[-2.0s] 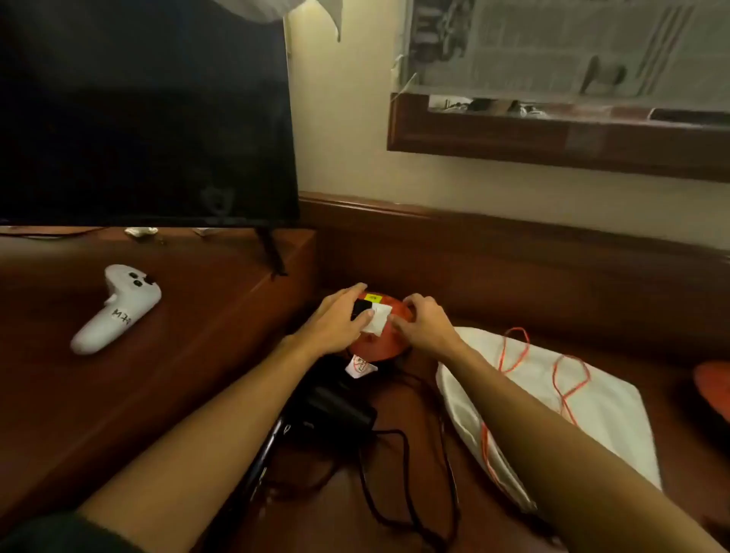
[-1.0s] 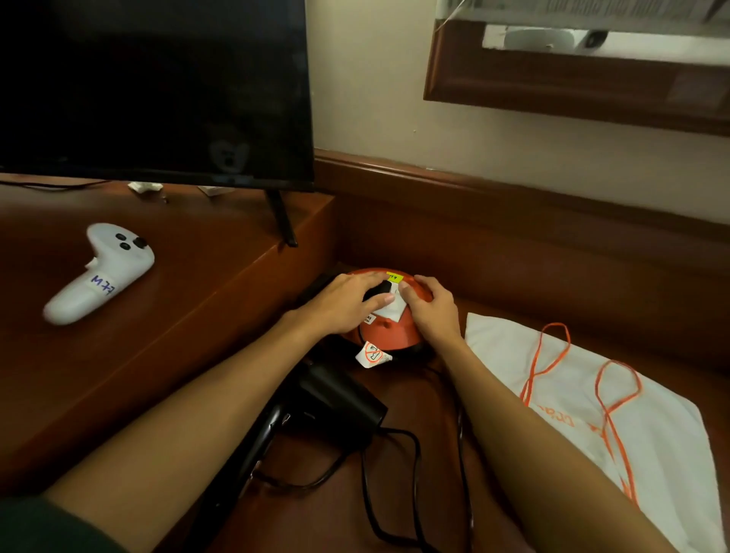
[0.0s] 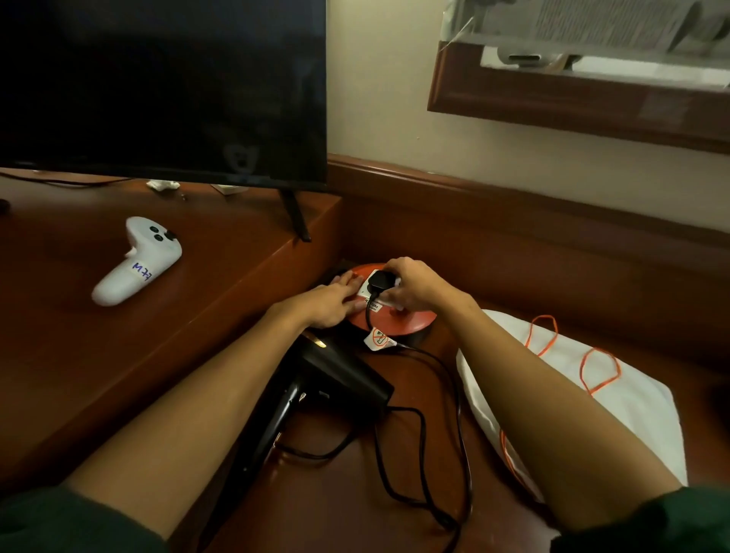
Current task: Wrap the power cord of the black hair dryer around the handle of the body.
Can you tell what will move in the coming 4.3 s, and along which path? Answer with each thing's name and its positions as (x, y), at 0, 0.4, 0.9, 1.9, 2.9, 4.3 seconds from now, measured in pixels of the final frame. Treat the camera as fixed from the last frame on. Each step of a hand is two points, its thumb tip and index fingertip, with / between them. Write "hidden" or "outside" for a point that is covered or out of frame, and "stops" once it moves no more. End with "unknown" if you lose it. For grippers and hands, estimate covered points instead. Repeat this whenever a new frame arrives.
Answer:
black hair dryer with power cord: (314, 373) (314, 373) (314, 373) (311, 370) (525, 331) (665, 319)
left hand: (362, 303)/(361, 275) (362, 302)/(363, 275) (364, 297)/(360, 285) (301, 409)/(278, 365) (521, 377)/(499, 376) (674, 385)/(667, 358)
right hand: (382, 296)/(385, 280) (384, 268)/(390, 251) (422, 343)/(428, 313) (330, 398)/(361, 376) (567, 393)/(594, 334) (673, 449)/(675, 404)

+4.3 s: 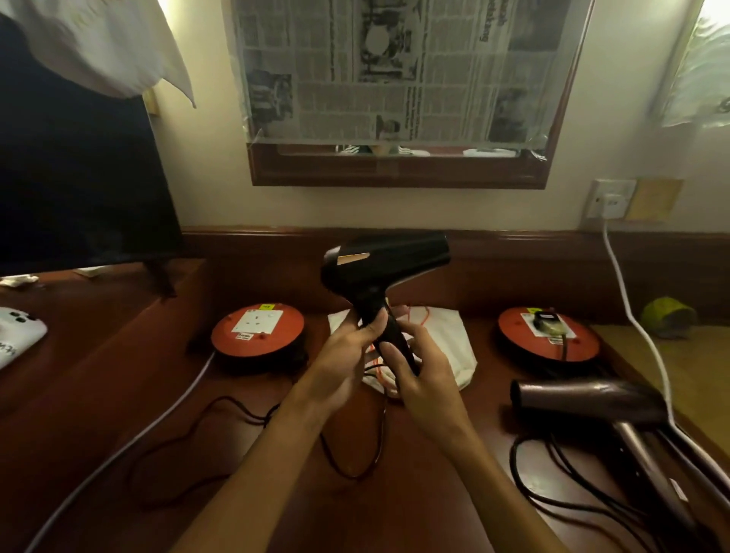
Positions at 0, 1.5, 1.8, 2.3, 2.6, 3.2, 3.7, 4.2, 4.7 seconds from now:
black hair dryer with power cord: (371, 279) (379, 287) (372, 275) (349, 324) (349, 321) (346, 310) (366, 324) (381, 326) (375, 347)
left hand: (383, 312)/(391, 302) (369, 298)/(384, 324) (373, 299)/(371, 299) (367, 306)/(345, 295) (362, 296)/(327, 295) (351, 280)/(317, 292) (368, 301)/(348, 311) (393, 297)/(336, 265) (414, 307)/(389, 333)
right hand: (385, 344)/(387, 322) (389, 329)/(408, 305) (390, 337)/(380, 326) (429, 320)/(423, 313) (483, 330)/(478, 328) (399, 338)/(395, 335) (381, 311)/(410, 323) (395, 313)/(381, 318) (390, 323)/(377, 321)

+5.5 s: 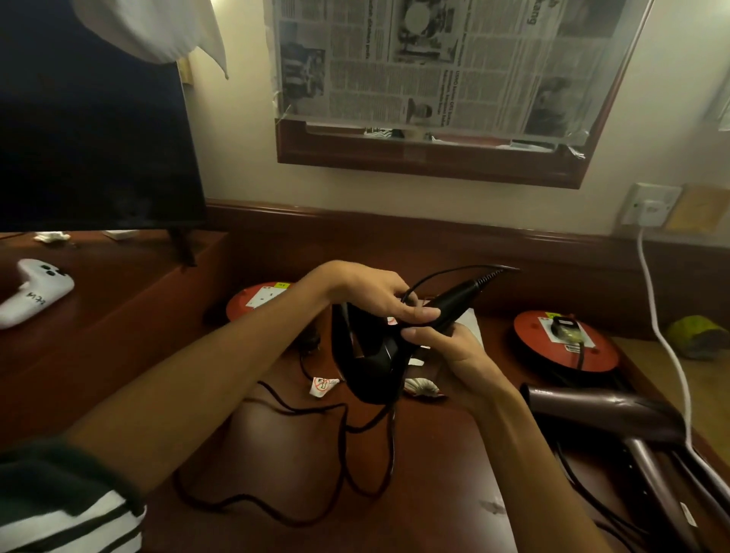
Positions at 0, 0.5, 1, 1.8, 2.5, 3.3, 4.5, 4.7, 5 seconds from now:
black hair dryer with power cord: (382, 344) (381, 348) (369, 322) (378, 345) (394, 348) (335, 380) (349, 365) (349, 357) (331, 304)
left hand: (441, 312)/(418, 329) (432, 322)/(403, 334) (417, 282)/(392, 312) (432, 311)/(417, 324) (440, 326)/(438, 335) (384, 396)/(371, 373) (390, 378)/(369, 374) (395, 373)/(386, 367) (369, 294)/(369, 298)
right hand: (403, 331)/(393, 311) (403, 329)/(395, 327) (391, 371)/(380, 384) (439, 301)/(429, 313) (461, 295)/(439, 289) (414, 341)/(426, 351) (446, 328)/(437, 338) (422, 342)/(406, 350) (415, 353)/(391, 352)

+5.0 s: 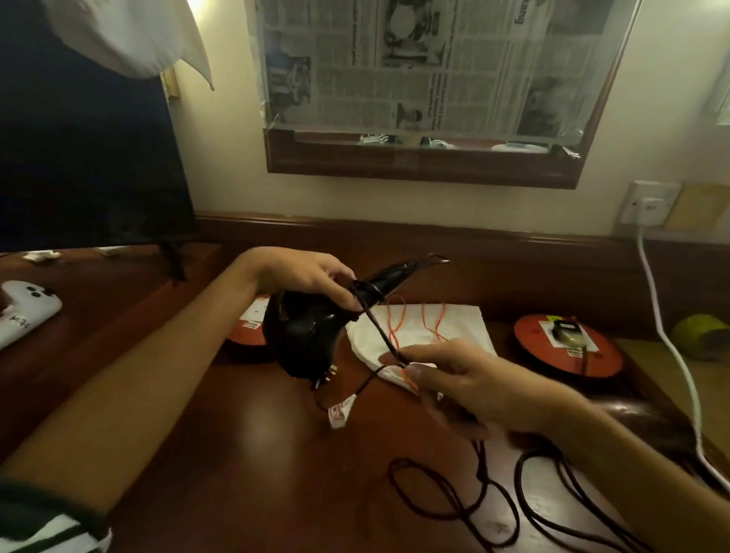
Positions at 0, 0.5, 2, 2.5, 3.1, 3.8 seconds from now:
black hair dryer with power cord: (319, 319) (343, 383) (288, 353) (285, 415) (256, 327) (259, 440)
left hand: (360, 308)/(361, 310) (402, 380)/(398, 380) (347, 362)/(330, 357) (329, 420)/(324, 422) (308, 311)/(302, 316) (316, 459)/(290, 428)
right hand: (407, 369)/(382, 370) (418, 399)/(435, 393) (376, 347)/(383, 370) (374, 405)/(392, 410) (352, 335)/(367, 377) (356, 393)/(377, 394)

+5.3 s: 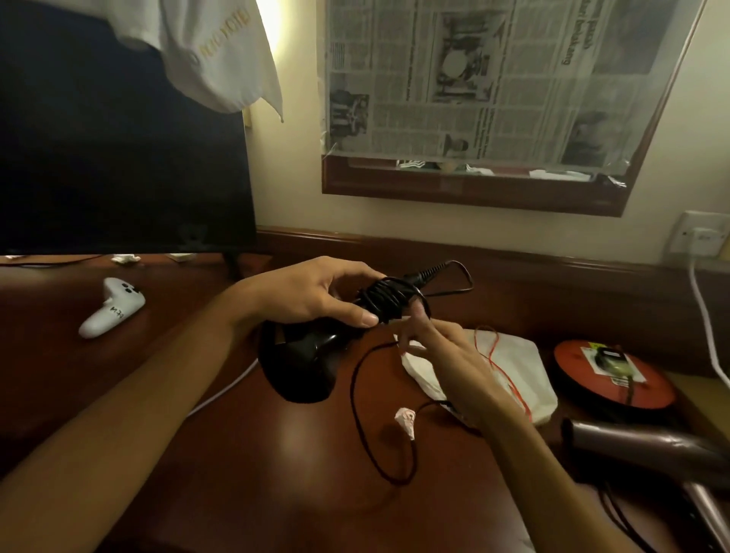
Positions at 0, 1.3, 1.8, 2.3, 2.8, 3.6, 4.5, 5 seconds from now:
black hair dryer with power cord: (325, 340) (280, 336) (309, 418) (322, 368) (316, 372) (331, 422) (363, 446) (355, 456)
left hand: (370, 317)/(390, 281) (320, 311)/(347, 276) (367, 404)/(382, 383) (367, 342)/(402, 308) (365, 343)/(404, 310) (390, 419)/(418, 363) (405, 411)/(429, 352) (397, 424)/(422, 359)
right hand: (411, 301)/(384, 336) (402, 373)/(417, 416) (416, 349)/(425, 362) (413, 383)/(429, 440) (454, 438)/(484, 448) (434, 388)/(442, 393) (463, 390)/(456, 385) (439, 430)/(428, 394)

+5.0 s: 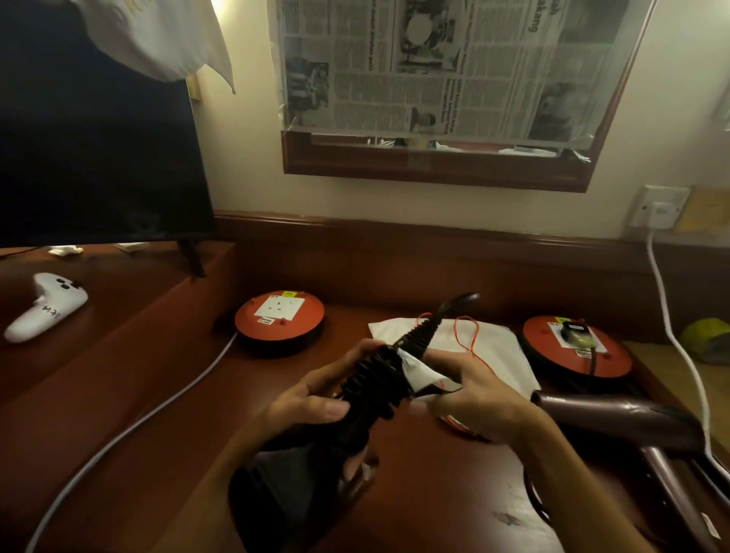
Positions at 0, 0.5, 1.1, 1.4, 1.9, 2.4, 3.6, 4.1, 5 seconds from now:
black hair dryer with power cord: (323, 450) (321, 445) (321, 498) (325, 475) (348, 477) (335, 461) (336, 462) (333, 472) (326, 466)
left hand: (364, 416)/(390, 345) (355, 421)/(374, 348) (377, 488)/(416, 435) (372, 448)/(391, 382) (398, 426)/(417, 374) (389, 410)/(390, 341) (394, 432)/(381, 346) (390, 436)/(373, 354) (393, 449)/(399, 369)
right hand: (410, 416)/(399, 379) (449, 368)/(434, 335) (408, 398)/(384, 374) (411, 391)/(394, 375) (409, 409)/(401, 387) (407, 394)/(407, 367) (423, 340)/(423, 333) (422, 328)/(431, 353) (419, 360)/(407, 369)

